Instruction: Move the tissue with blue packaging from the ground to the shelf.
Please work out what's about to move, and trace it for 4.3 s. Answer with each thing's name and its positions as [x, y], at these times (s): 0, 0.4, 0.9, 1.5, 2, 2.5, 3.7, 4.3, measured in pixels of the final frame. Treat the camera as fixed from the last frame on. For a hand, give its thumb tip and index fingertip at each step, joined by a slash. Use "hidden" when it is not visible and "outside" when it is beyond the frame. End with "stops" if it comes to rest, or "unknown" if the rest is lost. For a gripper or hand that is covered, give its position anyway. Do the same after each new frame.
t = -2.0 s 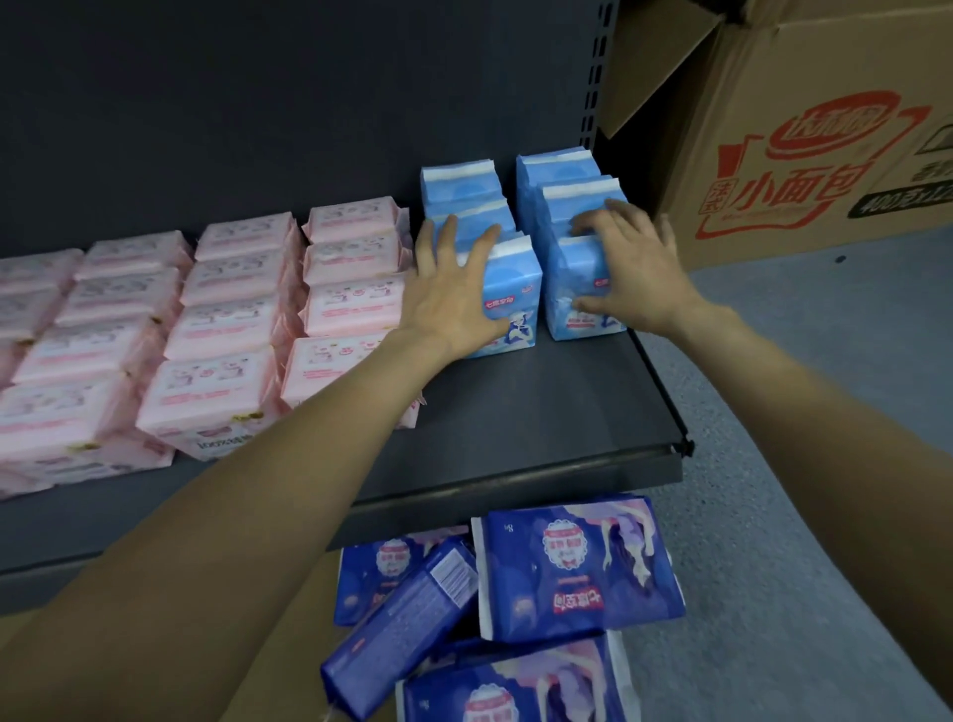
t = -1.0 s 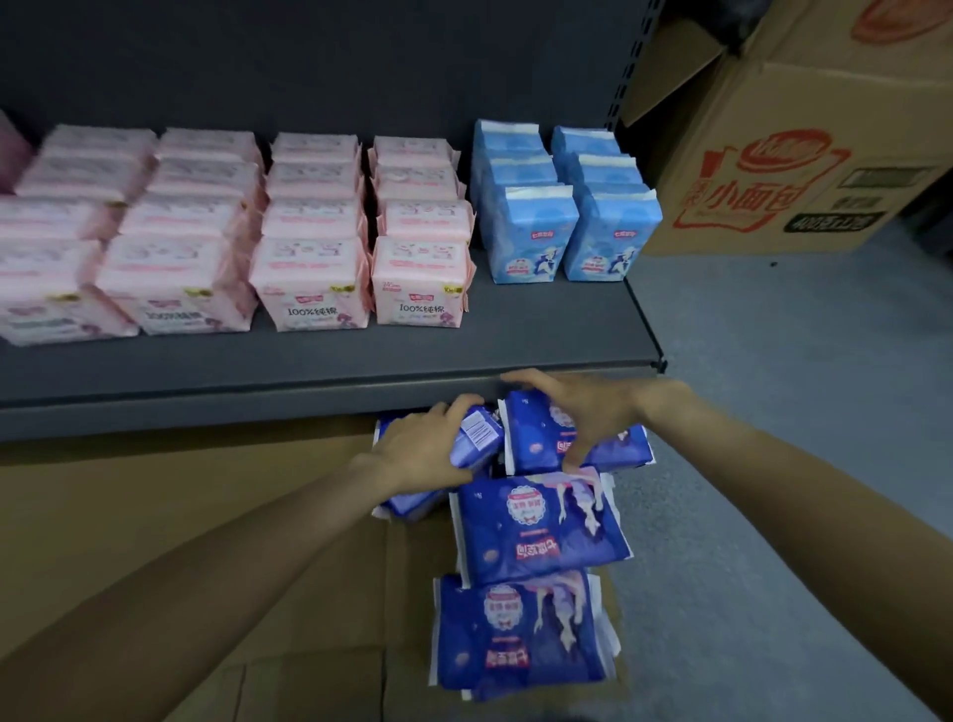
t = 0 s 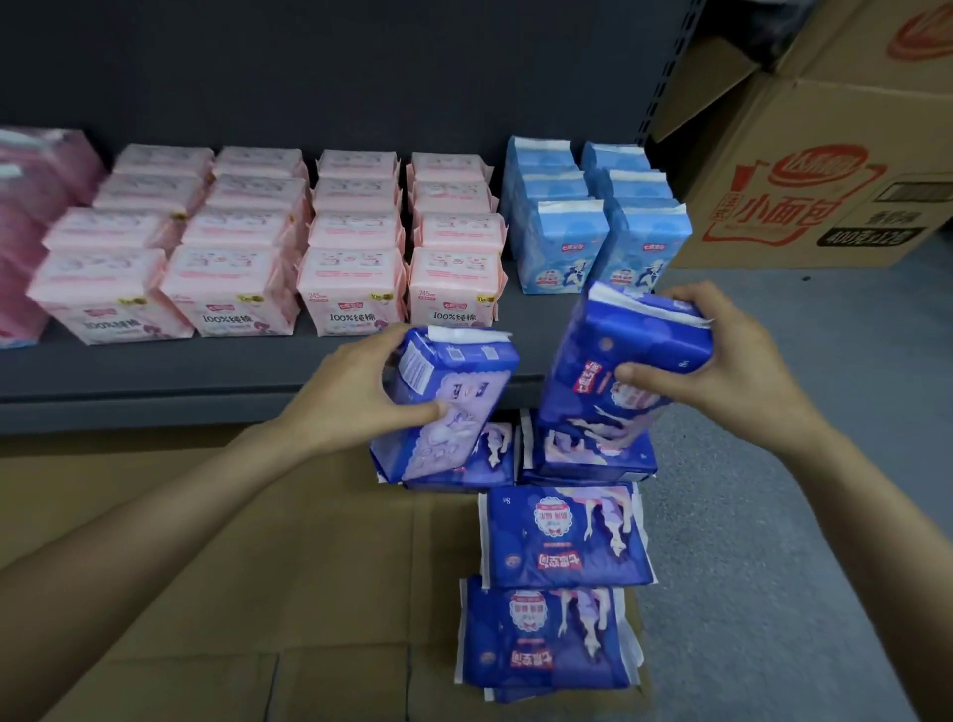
dark blue tissue pack: [447, 402] [406, 271] [265, 218] hidden hidden hidden hidden hidden
dark blue tissue pack: [618, 372] [562, 313] [431, 277] hidden hidden hidden hidden outside
left hand: [447, 408]/[436, 336] [378, 329]/[403, 223] [273, 213]/[264, 188] unknown
right hand: [615, 375]/[649, 314] [585, 284]/[611, 253] [422, 263]/[466, 216] unknown

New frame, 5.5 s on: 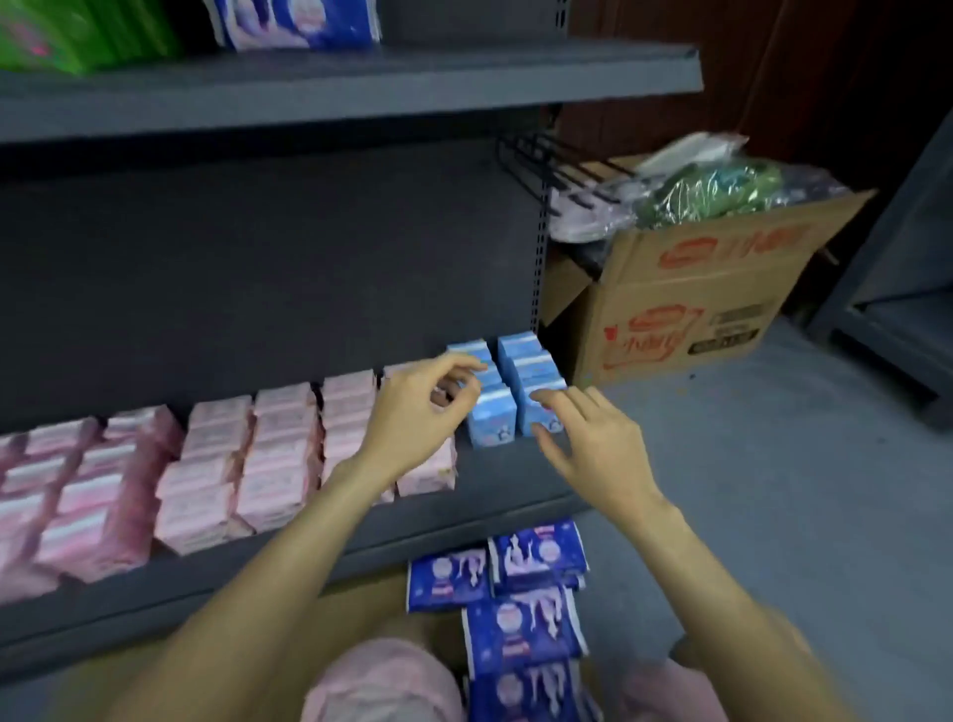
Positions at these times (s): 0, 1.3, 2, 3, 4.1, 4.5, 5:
dark blue tissue pack: [521, 628] [555, 617] [613, 618] [544, 454] outside outside outside
dark blue tissue pack: hidden hidden [545, 628] [473, 492] outside [284, 27] hidden
left hand: [475, 382]/[486, 369] [537, 614]/[532, 587] [534, 671]/[539, 589] [493, 508]/[472, 472] outside outside [257, 9]/outside
right hand: [537, 416]/[538, 396] [543, 623]/[564, 624] [596, 615]/[638, 595] [533, 458]/[566, 429] outside outside outside

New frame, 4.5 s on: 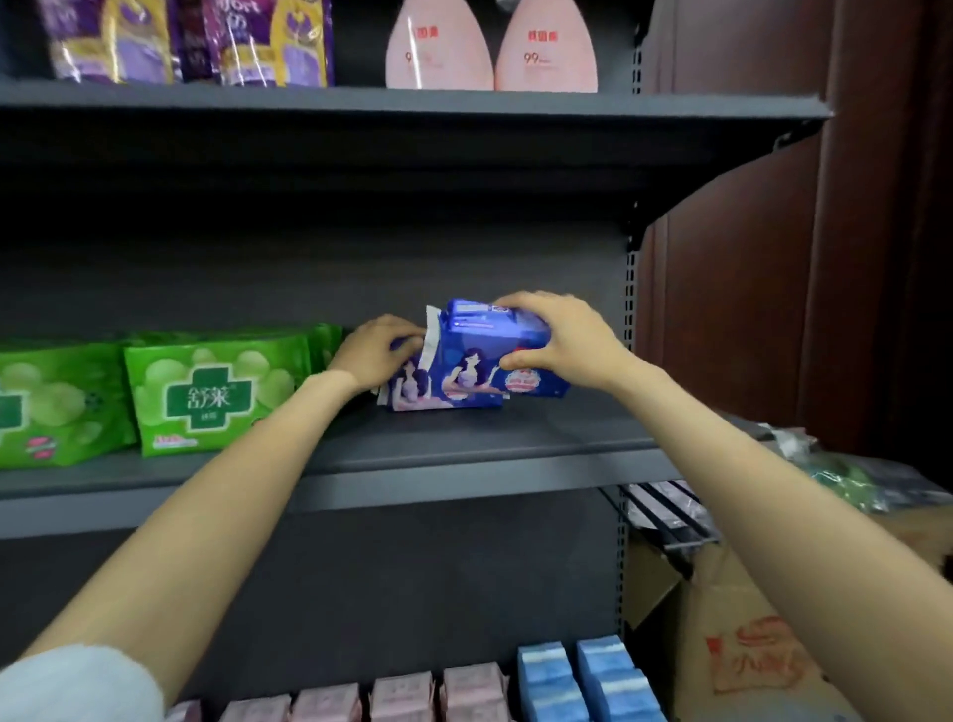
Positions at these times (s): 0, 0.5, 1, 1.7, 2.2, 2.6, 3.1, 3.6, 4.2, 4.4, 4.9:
dark blue tissue pack: [499, 354] [454, 384] [444, 383] [444, 383] [444, 383] [444, 383] [444, 383] [444, 383] [444, 383] [444, 383] hidden
dark blue tissue pack: outside outside outside outside outside outside outside outside [472, 606] [456, 453] [459, 391]
dark blue tissue pack: outside outside outside outside outside outside outside outside [698, 632] [681, 514] [614, 356]
left hand: [413, 343]/[416, 337] [412, 388]/[413, 337] [441, 424]/[447, 412] outside outside outside outside outside [450, 621]/[434, 522] [448, 463]/[429, 392] [458, 378]/[463, 326]
right hand: [495, 360]/[494, 304] [445, 371]/[436, 331] [543, 461]/[531, 445] outside outside outside outside outside [683, 638]/[725, 539] [674, 522]/[698, 431] [613, 366]/[622, 302]

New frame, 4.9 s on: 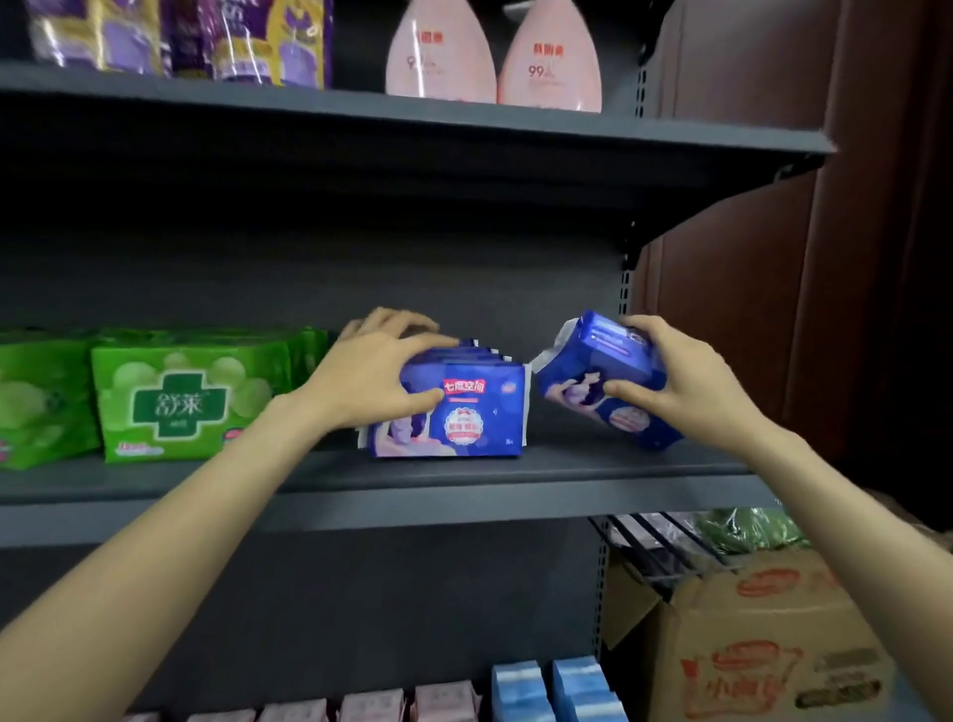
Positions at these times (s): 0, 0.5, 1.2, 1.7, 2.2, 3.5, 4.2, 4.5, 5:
dark blue tissue pack: [447, 408] [436, 409] [428, 408] [434, 407] [418, 408] stops
dark blue tissue pack: [608, 378] [581, 388] [546, 368] [563, 382] stops
left hand: [447, 394]/[455, 338] [483, 416]/[484, 353] [469, 423]/[470, 357] [410, 392]/[412, 360] [428, 541]/[442, 532] outside outside outside outside
right hand: [606, 389]/[618, 324] [583, 395]/[565, 343] [534, 368]/[545, 338] [508, 388]/[514, 340] [573, 540]/[558, 506] outside outside outside outside

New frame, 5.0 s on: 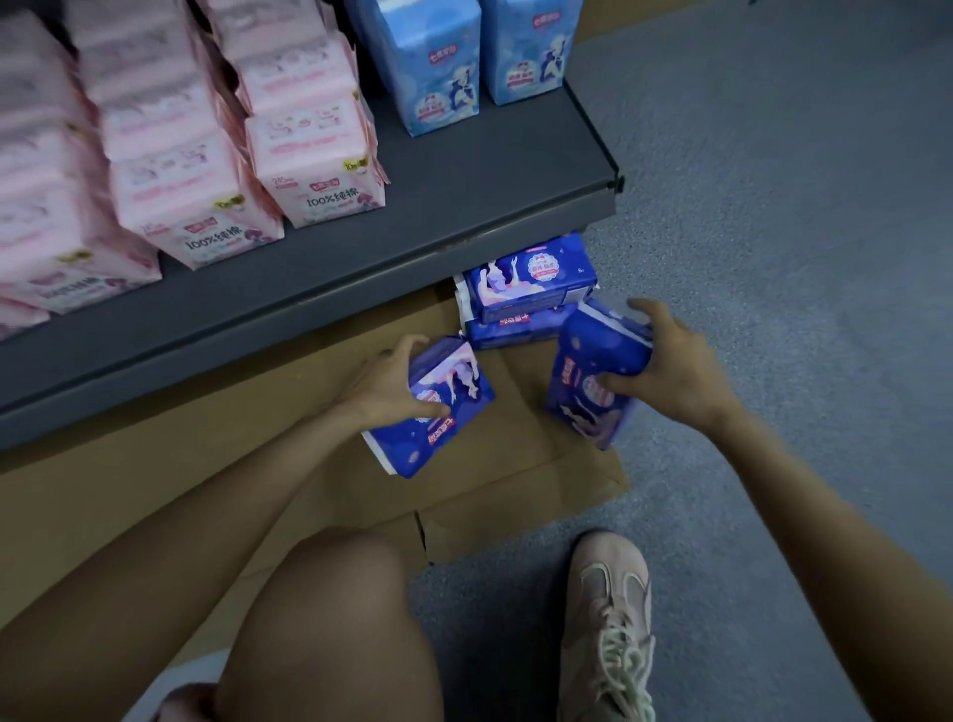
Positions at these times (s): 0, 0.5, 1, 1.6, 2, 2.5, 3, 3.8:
dark blue tissue pack: [599, 372] [832, 177] hidden hidden hidden hidden hidden hidden
dark blue tissue pack: [432, 405] [521, 140] hidden hidden hidden hidden hidden hidden
left hand: [449, 406]/[426, 344] [477, 201]/outside unknown
right hand: [602, 378]/[627, 302] [818, 210]/[881, 141] unknown

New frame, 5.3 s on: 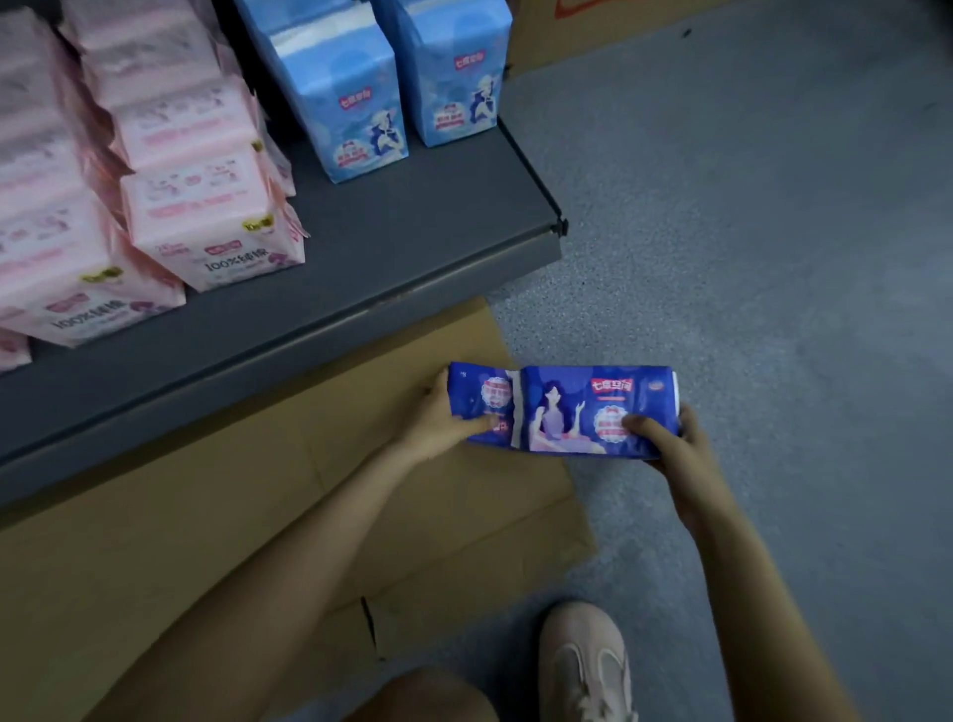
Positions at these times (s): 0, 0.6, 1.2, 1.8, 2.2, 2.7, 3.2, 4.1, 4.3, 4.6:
dark blue tissue pack: [599, 411] [648, 416] [590, 439] [592, 444] [655, 429] hidden hidden hidden hidden hidden
dark blue tissue pack: [485, 405] [469, 387] [465, 390] [464, 456] [488, 424] hidden hidden hidden hidden hidden
left hand: [500, 429]/[468, 387] [455, 402]/[422, 373] [460, 344]/[448, 396] [494, 421]/[444, 418] [474, 423]/[447, 343] unknown
right hand: [622, 425]/[635, 405] [677, 437]/[708, 420] [605, 457]/[650, 423] [604, 464]/[653, 429] [680, 454]/[743, 417] unknown

